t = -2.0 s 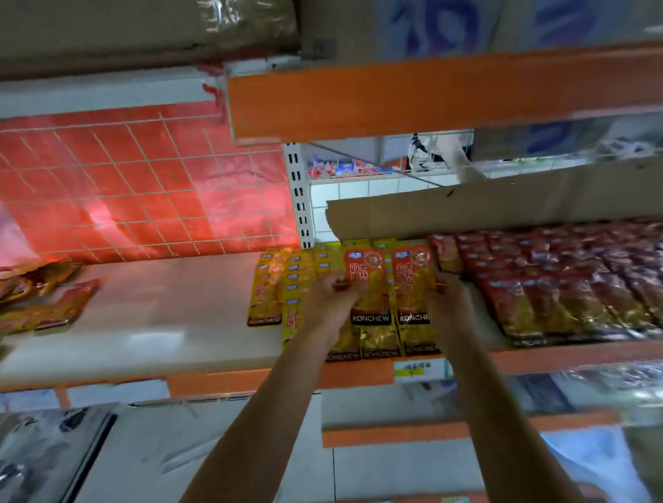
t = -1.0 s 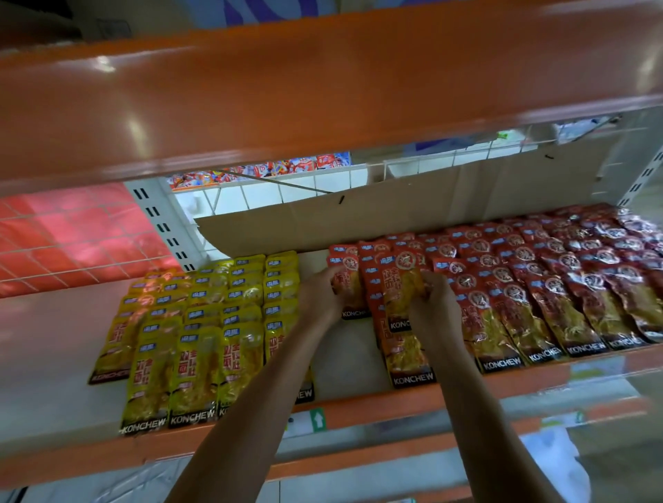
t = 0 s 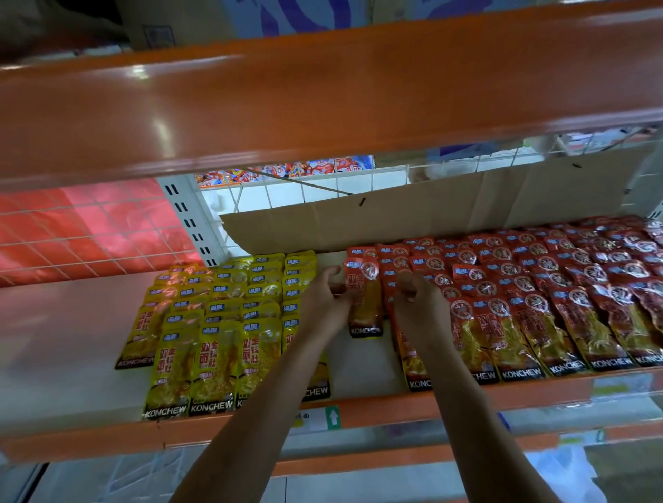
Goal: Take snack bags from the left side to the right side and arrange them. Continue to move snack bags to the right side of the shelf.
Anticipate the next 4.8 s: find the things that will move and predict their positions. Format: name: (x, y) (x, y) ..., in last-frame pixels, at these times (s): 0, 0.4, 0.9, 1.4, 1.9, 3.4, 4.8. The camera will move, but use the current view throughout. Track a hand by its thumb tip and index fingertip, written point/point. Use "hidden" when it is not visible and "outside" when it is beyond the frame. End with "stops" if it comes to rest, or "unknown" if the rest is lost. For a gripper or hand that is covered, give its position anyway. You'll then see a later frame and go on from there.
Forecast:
yellow Konchew snack bag: outside outside outside outside outside outside (138, 346)
red Konchew snack bag: outside outside outside outside outside outside (203, 306)
left hand: (357, 286)/(340, 265) (357, 293)/(352, 276) (356, 290)/(355, 289) (237, 304)/(235, 296) (7, 342)/outside outside (132, 320)/(128, 318)
right hand: (403, 291)/(396, 275) (406, 296)/(402, 277) (401, 298)/(394, 280) (254, 316)/(247, 291) (26, 353)/(24, 328) outside/(4, 316) (195, 300)/(219, 280)

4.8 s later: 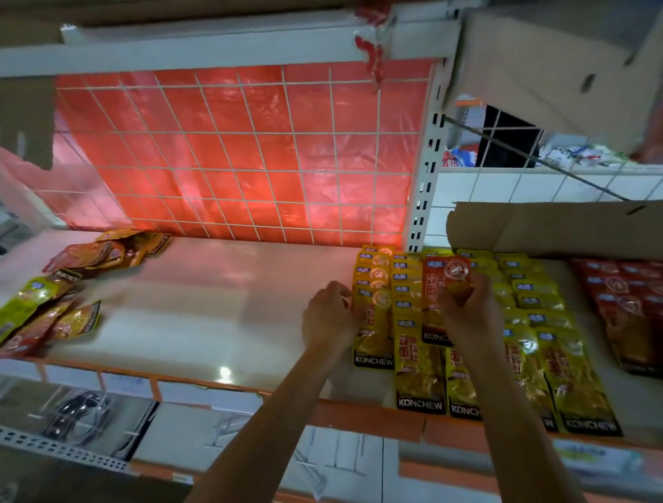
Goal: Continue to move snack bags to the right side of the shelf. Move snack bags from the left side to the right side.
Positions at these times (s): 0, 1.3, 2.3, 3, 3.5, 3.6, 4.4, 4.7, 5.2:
red Konchew snack bag: (444, 299) outside hidden hidden hidden hidden hidden (639, 362) hidden
red Konchew snack bag: (77, 320) (77, 320) (77, 320) (77, 320) (65, 306) (74, 306) (259, 275) (351, 277) (505, 294)
red Konchew snack bag: (37, 328) (37, 328) (37, 328) (37, 328) (99, 333) (111, 334) (300, 279) (405, 294) (589, 329)
left hand: (362, 298)/(350, 294) (647, 351)/(653, 332) (368, 307)/(359, 287) (50, 326)/(56, 317) (74, 316)/(57, 312) (96, 314)/(57, 305) (263, 290)/(247, 272) (356, 281)/(351, 283) (517, 323)/(516, 306)
right hand: (442, 291)/(460, 273) outside (383, 318)/(376, 300) (91, 315)/(96, 292) (65, 342)/(81, 317) (92, 335)/(96, 316) (296, 275)/(303, 280) (403, 294)/(409, 304) (578, 329)/(592, 337)

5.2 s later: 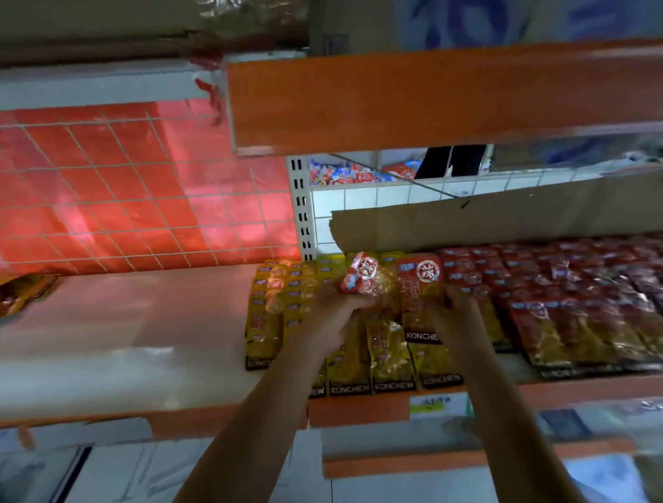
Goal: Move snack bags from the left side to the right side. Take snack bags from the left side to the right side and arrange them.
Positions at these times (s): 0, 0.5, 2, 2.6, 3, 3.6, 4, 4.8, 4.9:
red Konchew snack bag: (368, 282) (477, 328) hidden hidden hidden hidden hidden hidden hidden
red Konchew snack bag: (422, 299) (540, 307) hidden hidden hidden hidden hidden hidden hidden
yellow Konchew snack bag: outside outside outside outside outside outside outside (31, 324) (46, 311)
red Konchew snack bag: outside outside outside outside outside hidden hidden (94, 332) (101, 313)
red Konchew snack bag: outside outside outside outside outside outside (12, 328) outside outside
left hand: (377, 305)/(375, 291) (472, 313)/(448, 289) (404, 312)/(410, 283) (115, 330)/(103, 309) outside outside outside (50, 326)/(51, 319) (59, 318)/(68, 306)
right hand: (421, 301)/(425, 305) (537, 297)/(539, 301) (415, 320)/(417, 296) (126, 336)/(122, 310) outside outside (13, 353)/(42, 331) (86, 343)/(98, 337) (111, 311)/(125, 307)

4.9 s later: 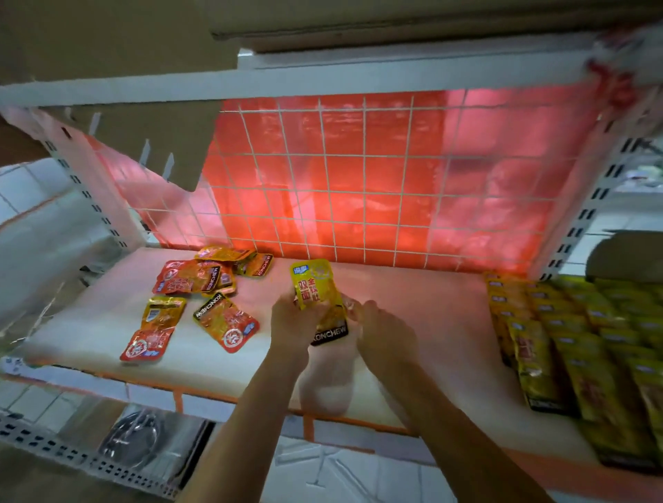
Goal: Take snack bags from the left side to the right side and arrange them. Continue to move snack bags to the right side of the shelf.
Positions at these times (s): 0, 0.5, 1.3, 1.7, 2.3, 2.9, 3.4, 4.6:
yellow Konchew snack bag: (319, 301) (498, 342) (550, 395) stops
red Konchew snack bag: (351, 308) (586, 342) outside outside outside outside outside hidden
left hand: (330, 310)/(329, 298) (497, 335)/(493, 328) (547, 373)/(514, 356) (660, 397)/(651, 364) outside outside outside (294, 376)/(266, 354)
right hand: (362, 309)/(366, 304) (581, 335)/(564, 328) outside outside outside outside outside (326, 382)/(325, 353)

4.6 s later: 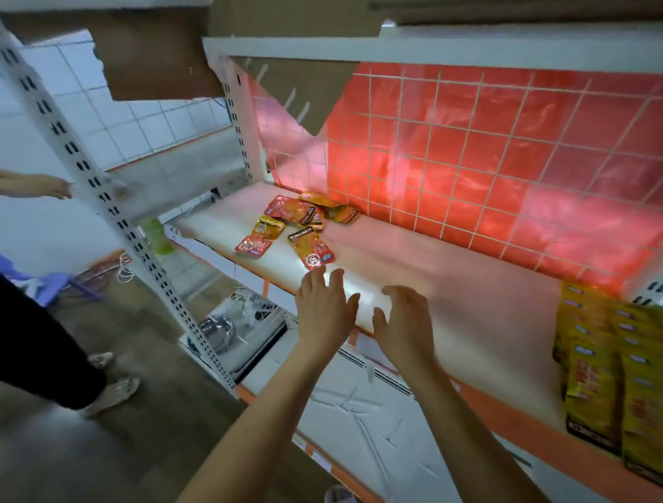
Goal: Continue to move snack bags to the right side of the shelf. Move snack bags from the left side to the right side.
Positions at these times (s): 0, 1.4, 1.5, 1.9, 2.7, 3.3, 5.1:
red Konchew snack bag: (311, 249) (397, 269) (433, 280) (576, 366) hidden hidden hidden
red Konchew snack bag: (260, 236) (358, 259) (382, 271) (498, 330) outside outside hidden
left hand: (354, 297)/(337, 274) (368, 252)/(366, 251) (385, 265)/(386, 259) (511, 364)/(496, 312) outside outside (649, 482)/(604, 420)
right hand: (378, 309)/(383, 289) (400, 274)/(405, 263) (435, 280)/(441, 271) (565, 372)/(597, 362) unknown

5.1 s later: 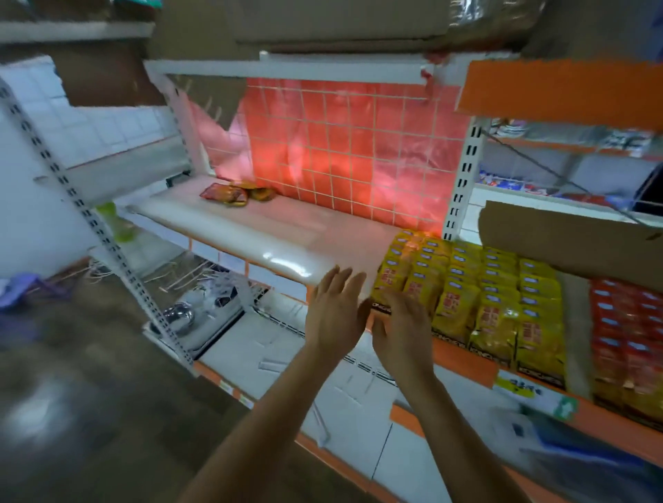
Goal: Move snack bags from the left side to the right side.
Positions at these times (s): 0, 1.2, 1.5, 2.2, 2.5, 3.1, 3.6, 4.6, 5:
yellow Konchew snack bag: (250, 186) (250, 186) (250, 186) (247, 196) (262, 203) (294, 210) (344, 244) (413, 282) (389, 290)
yellow Konchew snack bag: (262, 194) hidden hidden hidden (252, 202) (275, 205) (335, 241) (363, 278) (362, 283)
left hand: (365, 300)/(359, 279) (233, 195)/(230, 190) (234, 184)/(240, 184) (235, 199)/(239, 201) (243, 198)/(245, 190) (269, 205)/(279, 175) (331, 232)/(330, 229) (361, 273)/(359, 258) (359, 276)/(360, 263)
right hand: (382, 322)/(384, 300) (243, 196)/(248, 183) (243, 191)/(251, 184) (238, 208)/(246, 194) (259, 207)/(263, 204) (283, 217)/(286, 212) (329, 243)/(339, 234) (407, 286)/(410, 285) (389, 289)/(403, 283)

